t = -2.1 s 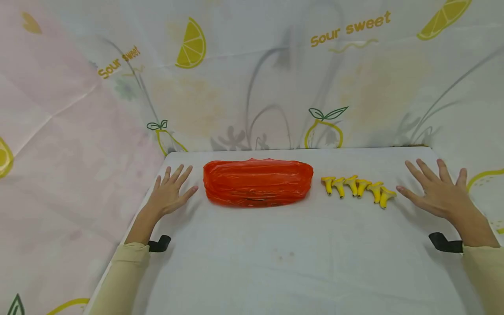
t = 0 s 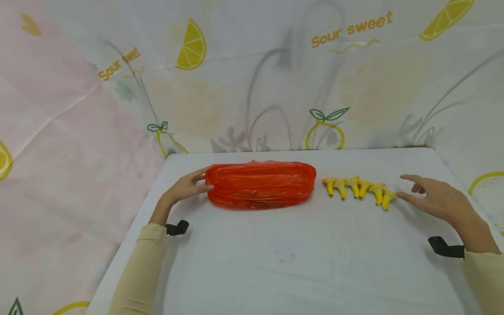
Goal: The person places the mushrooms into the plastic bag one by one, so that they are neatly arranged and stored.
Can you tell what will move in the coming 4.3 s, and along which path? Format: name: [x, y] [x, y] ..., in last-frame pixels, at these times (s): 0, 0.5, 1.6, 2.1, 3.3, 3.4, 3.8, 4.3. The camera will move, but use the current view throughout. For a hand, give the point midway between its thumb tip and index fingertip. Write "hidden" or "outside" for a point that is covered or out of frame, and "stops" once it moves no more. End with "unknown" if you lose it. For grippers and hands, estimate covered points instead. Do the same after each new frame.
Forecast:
yellow chanterelle mushroom: [387, 199] [387, 199] [388, 199] [390, 194] [330, 178] [325, 176] [308, 176] [282, 176]
right hand: [397, 187] [393, 196] [392, 198] [394, 193] [333, 175] [329, 175] [310, 174] [283, 173]

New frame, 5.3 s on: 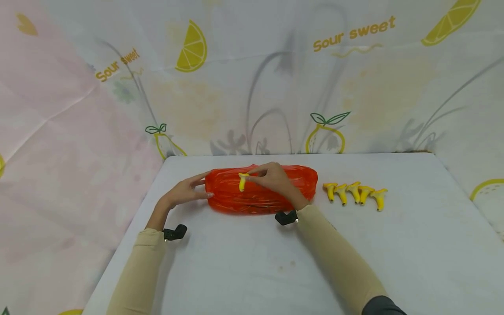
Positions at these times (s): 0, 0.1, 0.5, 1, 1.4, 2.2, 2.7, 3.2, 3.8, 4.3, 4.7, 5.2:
yellow chanterelle mushroom: [243, 181] [239, 181] [229, 187] stops
right hand: [241, 178] [237, 179] [226, 183] [224, 184] [222, 183] [246, 179] [264, 174] [283, 171] [307, 170] [327, 174] [343, 176] [361, 181]

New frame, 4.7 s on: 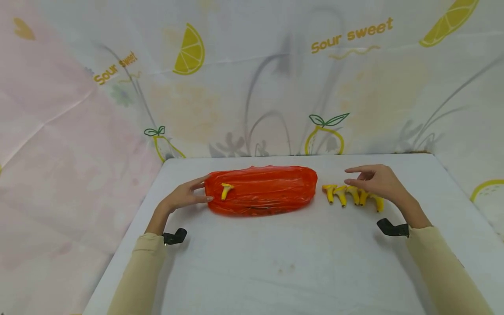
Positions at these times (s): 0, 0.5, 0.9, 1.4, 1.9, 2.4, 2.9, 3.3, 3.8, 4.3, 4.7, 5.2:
yellow chanterelle mushroom: [379, 202] [379, 202] [379, 202] [379, 202] [379, 200] [382, 198] [373, 190] [354, 180] [330, 173] [314, 172] [298, 173] [279, 175]
right hand: [343, 178] [361, 183] [372, 189] [378, 196] [380, 197] [382, 193] [376, 185] [356, 177] [332, 170] [315, 167] [299, 168] [280, 171]

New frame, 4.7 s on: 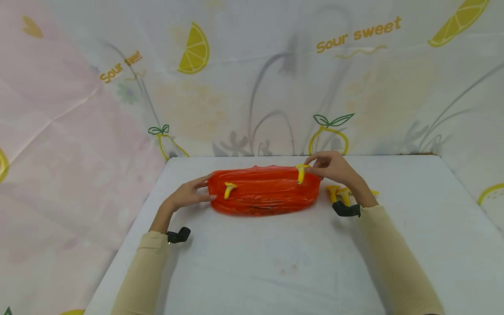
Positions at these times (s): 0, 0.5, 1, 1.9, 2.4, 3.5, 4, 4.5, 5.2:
yellow chanterelle mushroom: [302, 173] [282, 175] [265, 177] [244, 187] stops
right hand: [302, 168] [283, 171] [264, 174] [241, 183] [237, 185] [264, 182] [283, 174] [296, 172] [322, 174]

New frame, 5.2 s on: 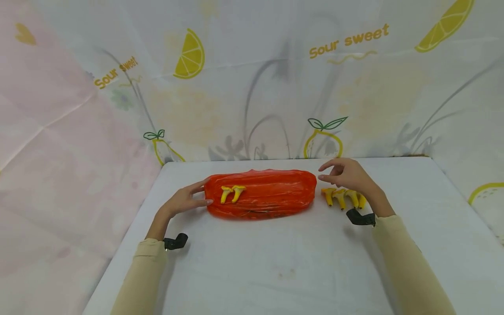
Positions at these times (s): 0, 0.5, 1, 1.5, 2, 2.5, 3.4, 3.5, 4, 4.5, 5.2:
yellow chanterelle mushroom: [362, 200] [362, 200] [362, 200] [362, 200] [362, 199] [367, 199] [357, 182] [352, 181] [329, 176] [306, 176] [274, 179]
right hand: [317, 176] [335, 181] [349, 187] [358, 193] [362, 196] [369, 196] [361, 180] [356, 179] [331, 174] [307, 172] [274, 176]

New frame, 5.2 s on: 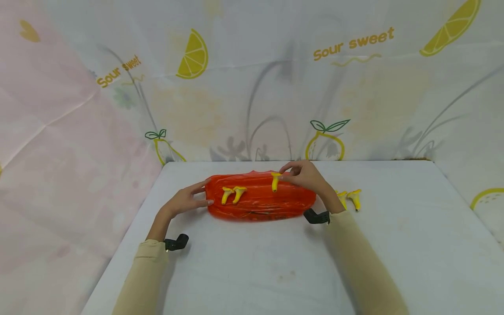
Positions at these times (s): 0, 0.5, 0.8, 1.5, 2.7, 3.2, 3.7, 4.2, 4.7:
yellow chanterelle mushroom: [276, 180] [262, 185] [254, 189] [249, 192] stops
right hand: [276, 177] [261, 183] [253, 186] [247, 190] [284, 180] [304, 176] [320, 179] [335, 184] [346, 189]

